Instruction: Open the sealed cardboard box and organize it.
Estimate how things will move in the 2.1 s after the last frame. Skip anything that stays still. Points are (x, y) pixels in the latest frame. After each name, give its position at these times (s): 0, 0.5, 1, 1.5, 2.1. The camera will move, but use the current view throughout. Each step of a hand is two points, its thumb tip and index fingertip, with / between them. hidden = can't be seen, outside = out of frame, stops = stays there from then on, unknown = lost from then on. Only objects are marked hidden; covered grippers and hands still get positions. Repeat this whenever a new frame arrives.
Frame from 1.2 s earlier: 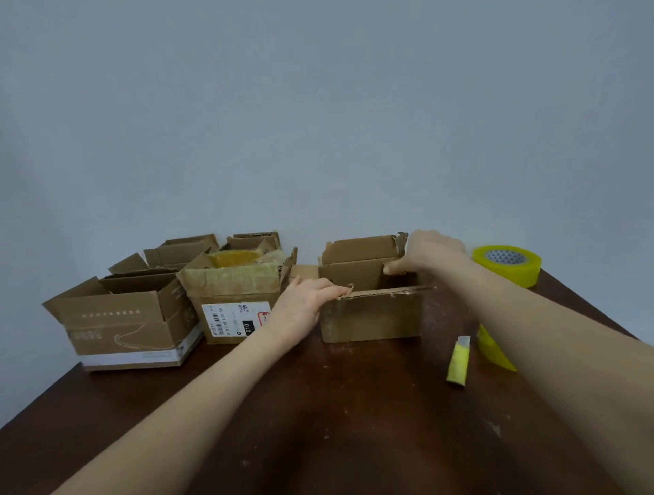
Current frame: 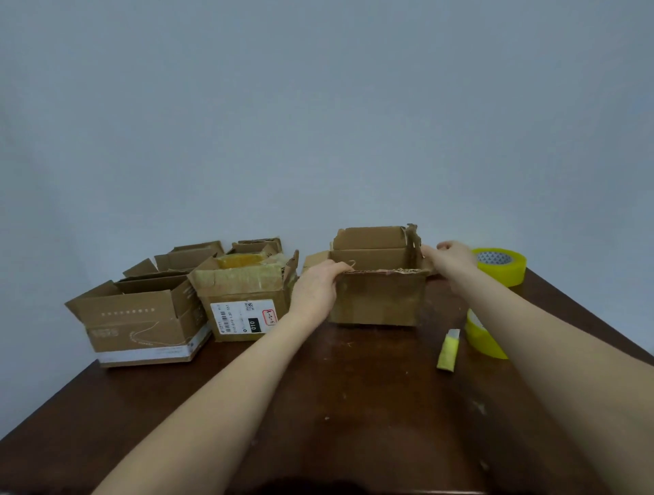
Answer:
brown cardboard box with torn red label: (376, 281) (366, 275) (359, 264) (320, 255) (319, 253)
left hand: (331, 271)/(350, 264) (320, 269)/(341, 256) (347, 299)/(357, 274) (331, 288)/(327, 264) (330, 285)/(325, 262)
right hand: (420, 243)/(429, 250) (415, 246)/(412, 259) (379, 272)/(402, 266) (349, 260)/(352, 252) (351, 265)/(357, 250)

